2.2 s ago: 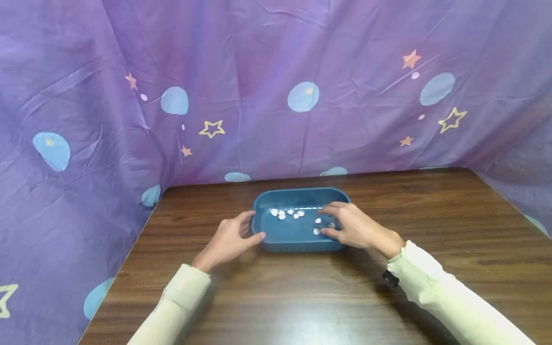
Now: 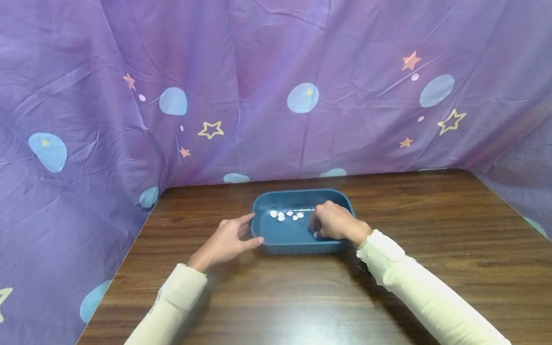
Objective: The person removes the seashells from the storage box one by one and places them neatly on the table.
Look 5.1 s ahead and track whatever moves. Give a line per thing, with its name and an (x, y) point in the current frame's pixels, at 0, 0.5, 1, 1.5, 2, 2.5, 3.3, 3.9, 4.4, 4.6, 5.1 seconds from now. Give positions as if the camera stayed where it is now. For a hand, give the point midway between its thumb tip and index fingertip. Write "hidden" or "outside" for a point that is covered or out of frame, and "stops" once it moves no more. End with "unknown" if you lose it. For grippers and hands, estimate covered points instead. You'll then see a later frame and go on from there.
small white seashell: (316, 234) (316, 234) (313, 233) (309, 231) (306, 231) (304, 238) (294, 259) (283, 277) (282, 284) stops
right hand: (323, 232) (324, 232) (321, 234) (316, 232) (314, 232) (312, 238) (302, 259) (291, 276) (292, 281) stops

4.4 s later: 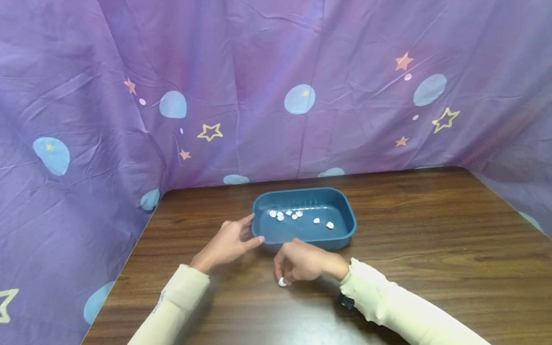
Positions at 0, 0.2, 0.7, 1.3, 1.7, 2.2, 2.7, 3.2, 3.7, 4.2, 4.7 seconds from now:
right hand: (292, 279) (291, 280) (288, 280) (287, 281) (288, 275) (285, 268) (298, 242) (314, 226) (326, 223) (335, 221) (333, 222)

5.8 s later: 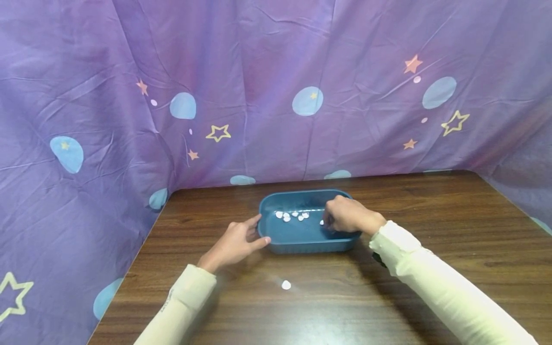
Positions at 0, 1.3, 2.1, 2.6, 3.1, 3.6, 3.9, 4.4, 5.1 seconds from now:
small white seashell: hidden (323, 235) (320, 237) (320, 240) (316, 247) (312, 255) (310, 267) (308, 279) (303, 286)
right hand: (334, 227) (328, 231) (327, 233) (325, 236) (321, 243) (318, 252) (316, 263) (315, 273) (312, 276)

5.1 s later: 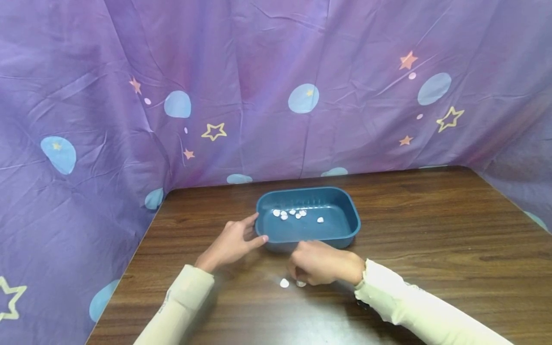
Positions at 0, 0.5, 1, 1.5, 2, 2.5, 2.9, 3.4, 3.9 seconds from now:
right hand: (310, 274) (310, 273) (307, 276) (305, 272) (304, 256) (314, 233) (324, 225) (327, 220) (328, 219)

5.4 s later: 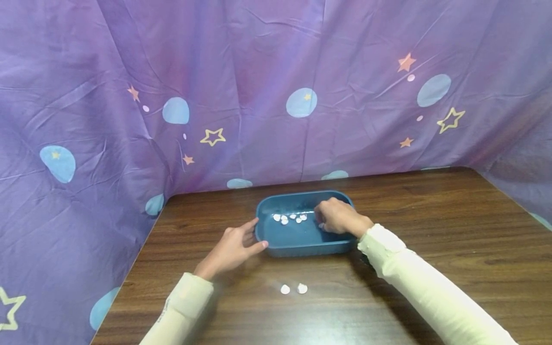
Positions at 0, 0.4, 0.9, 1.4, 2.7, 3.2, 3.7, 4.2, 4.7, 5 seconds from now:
small white seashell: (321, 225) (320, 226) (320, 228) (318, 229) (318, 245) (319, 253) (320, 266) (319, 280) (318, 285) (316, 286)
right hand: (329, 224) (329, 224) (327, 226) (327, 229) (326, 245) (327, 254) (329, 268) (329, 278) (328, 282) (327, 283)

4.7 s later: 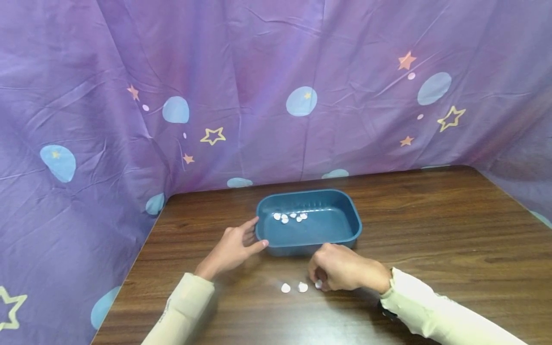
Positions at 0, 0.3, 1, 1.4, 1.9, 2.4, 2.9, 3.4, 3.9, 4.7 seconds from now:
right hand: (329, 280) (327, 282) (321, 281) (318, 274) (312, 254) (313, 230) (309, 216) stops

